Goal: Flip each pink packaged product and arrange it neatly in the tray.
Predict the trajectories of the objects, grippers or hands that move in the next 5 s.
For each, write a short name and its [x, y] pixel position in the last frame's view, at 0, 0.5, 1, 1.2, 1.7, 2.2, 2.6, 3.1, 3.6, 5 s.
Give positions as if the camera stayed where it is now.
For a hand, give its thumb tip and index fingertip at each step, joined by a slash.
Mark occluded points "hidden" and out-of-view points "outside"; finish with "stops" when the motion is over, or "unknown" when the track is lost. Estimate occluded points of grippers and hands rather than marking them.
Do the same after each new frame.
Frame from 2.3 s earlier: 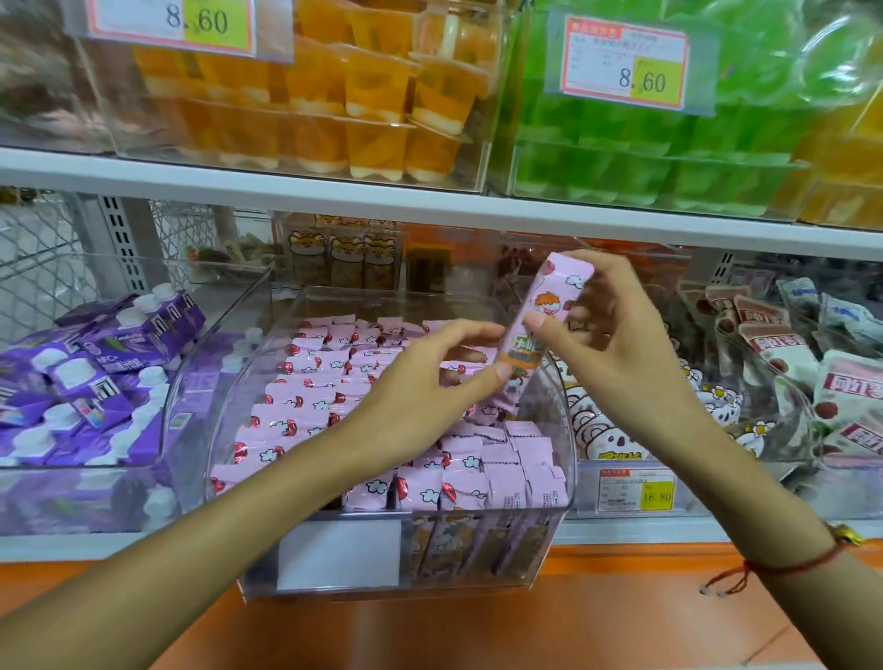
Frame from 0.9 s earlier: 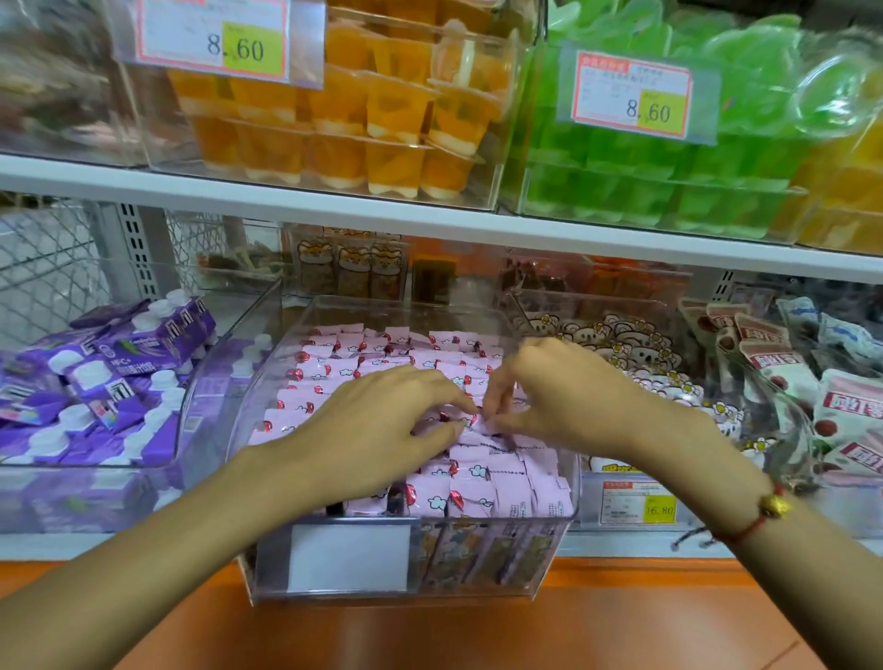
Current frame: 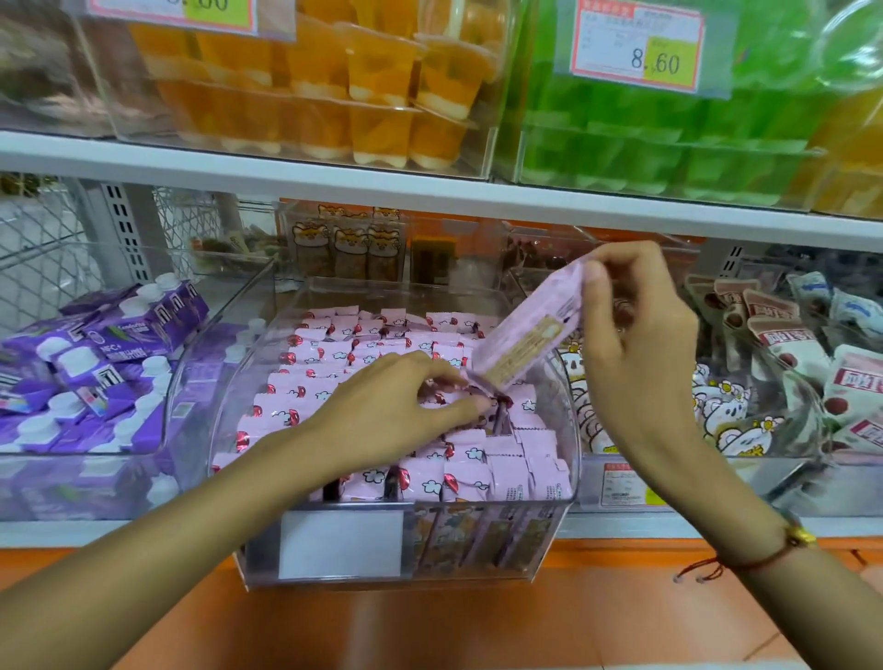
pink snack packet: [528, 329] [470, 316] [519, 325] [515, 339] [502, 410] [487, 422] hidden hidden hidden hidden
pink snack packet: hidden hidden hidden hidden hidden hidden hidden [498, 445] [541, 333] [528, 361]
left hand: [495, 397]/[481, 382] [441, 291]/[453, 324] [454, 347]/[469, 355] [458, 418]/[470, 405] [451, 417]/[459, 404] [474, 404]/[471, 395] [493, 452]/[489, 408] [505, 447]/[482, 417] [529, 404]/[495, 359] [491, 448]/[483, 396]
right hand: [592, 266]/[576, 269] [536, 297]/[529, 282] [509, 325]/[505, 300] [516, 334]/[534, 270] [491, 408]/[480, 370] [479, 406]/[459, 399] [485, 452]/[472, 422] [486, 401]/[488, 412] [607, 276]/[589, 284] [525, 338]/[539, 296]

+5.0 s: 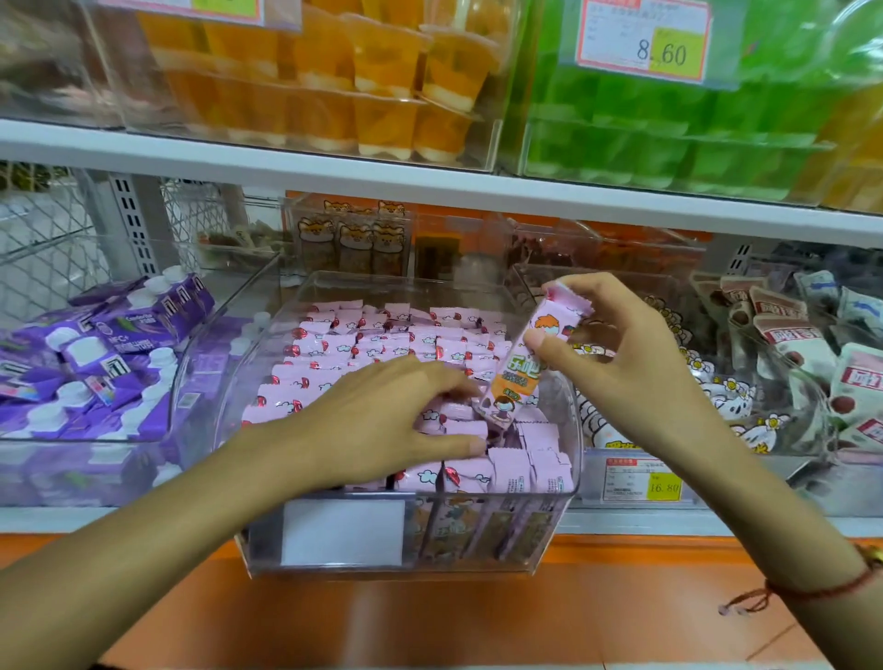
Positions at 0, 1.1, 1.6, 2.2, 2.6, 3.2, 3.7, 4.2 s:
pink snack packet: [506, 485] [506, 485] [519, 423] [516, 349] [554, 338] [518, 423] [495, 496] [499, 494]
left hand: [492, 440]/[485, 390] [488, 446]/[502, 411] [478, 464]/[493, 424] [510, 355]/[514, 355] [461, 299]/[483, 373] [479, 470]/[468, 458] [480, 462]/[470, 436] [512, 455]/[539, 415]
right hand: [528, 330]/[541, 289] [503, 428]/[504, 426] [526, 347]/[530, 363] [581, 289]/[587, 265] [539, 340]/[531, 310] [506, 426]/[518, 370] [493, 466]/[477, 456] [532, 472]/[534, 455]

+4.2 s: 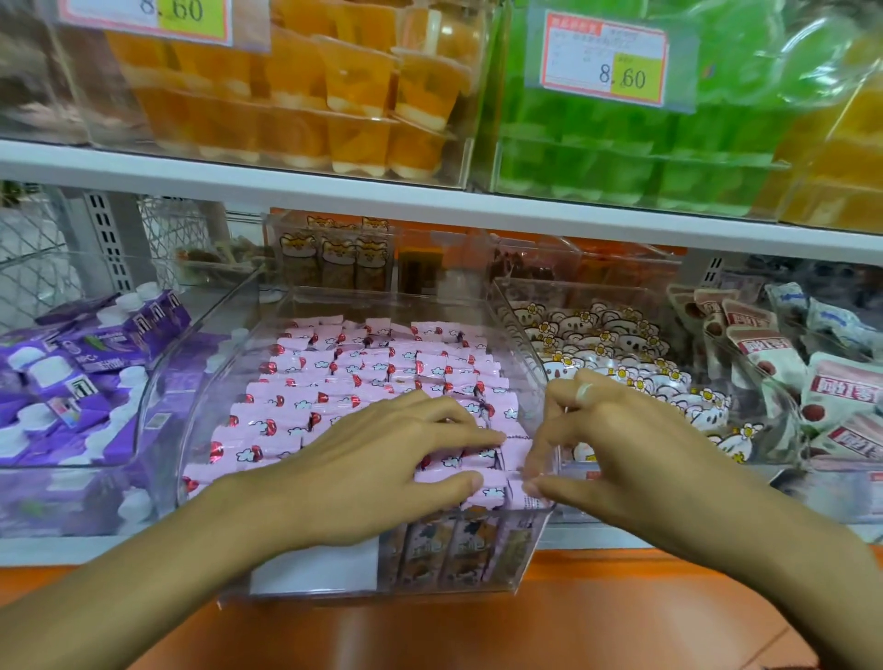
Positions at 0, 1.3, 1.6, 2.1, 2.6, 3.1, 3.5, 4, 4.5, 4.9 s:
pink snack packet: [521, 508] [506, 401] [568, 362] [569, 379] [555, 436] [534, 482] [518, 509] stops
pink snack packet: hidden hidden hidden hidden hidden hidden hidden [529, 458] [527, 418] [570, 374]
left hand: [489, 471]/[517, 429] [489, 360]/[502, 419] [502, 363]/[519, 378] [532, 425]/[548, 391] [503, 473]/[501, 455] [496, 480]/[492, 458] [499, 479]/[490, 451] [521, 453]/[517, 401] [515, 469]/[506, 419] [522, 378]/[523, 359]
right hand: [510, 488]/[512, 471] [506, 417]/[491, 344] [551, 371]/[554, 378] [577, 351]/[568, 318] [551, 411]/[553, 373] [527, 479]/[530, 454] [503, 468]/[493, 472] [492, 441]/[493, 424] [543, 360]/[542, 370] [636, 323]/[632, 329]

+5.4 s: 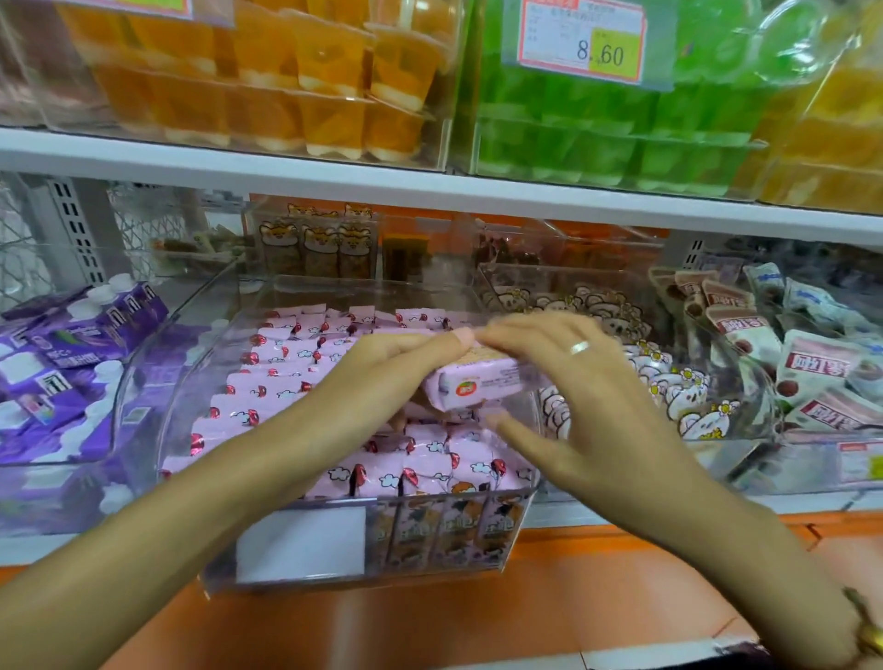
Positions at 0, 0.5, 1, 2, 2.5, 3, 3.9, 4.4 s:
pink snack packet: [477, 378] [555, 389] [583, 329] hidden hidden hidden hidden hidden
pink snack packet: hidden hidden hidden hidden [499, 423] [535, 321] [505, 339] [554, 312]
left hand: [468, 321]/[498, 364] [501, 345]/[506, 312] [484, 419]/[486, 395] [479, 427]/[471, 413] [477, 444]/[494, 422] [482, 437]/[499, 421] [427, 280]/[469, 335] [463, 405]/[480, 367]
right hand: [490, 415]/[477, 339] [532, 389]/[512, 407] [572, 324]/[591, 288] [533, 369]/[516, 362] [467, 396]/[468, 391] [598, 276]/[585, 276] [489, 367]/[483, 343] [537, 324]/[550, 288]

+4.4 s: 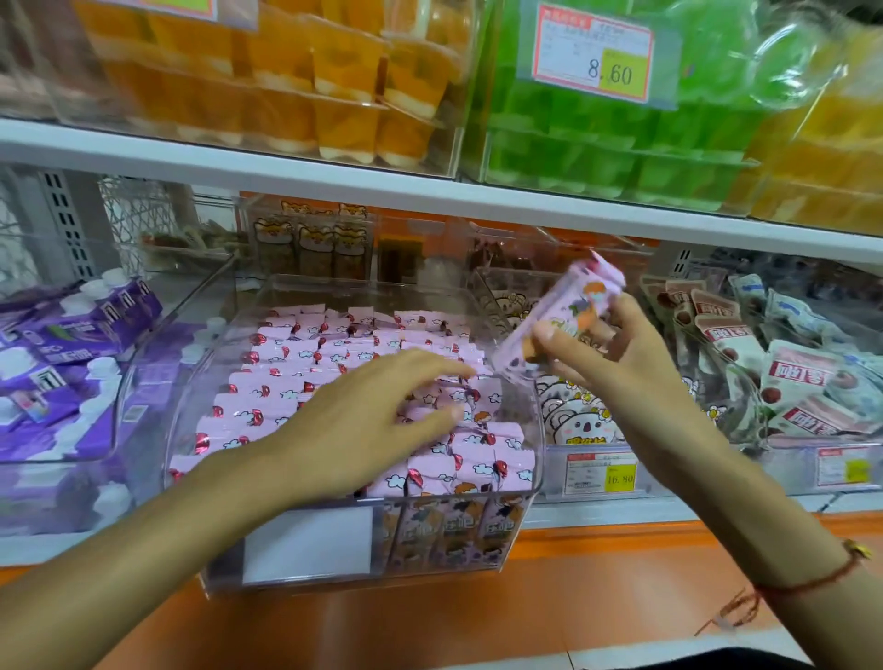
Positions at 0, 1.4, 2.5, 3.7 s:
clear plastic tray of pink packets: [359, 435] [359, 435] [369, 419] [350, 395]
left hand: [468, 407]/[484, 370] [501, 421]/[511, 416] [202, 336]/[204, 361] [210, 355]/[228, 330]
right hand: [542, 329]/[553, 295] [524, 402]/[515, 374] [531, 354]/[518, 368] [429, 470]/[411, 421]

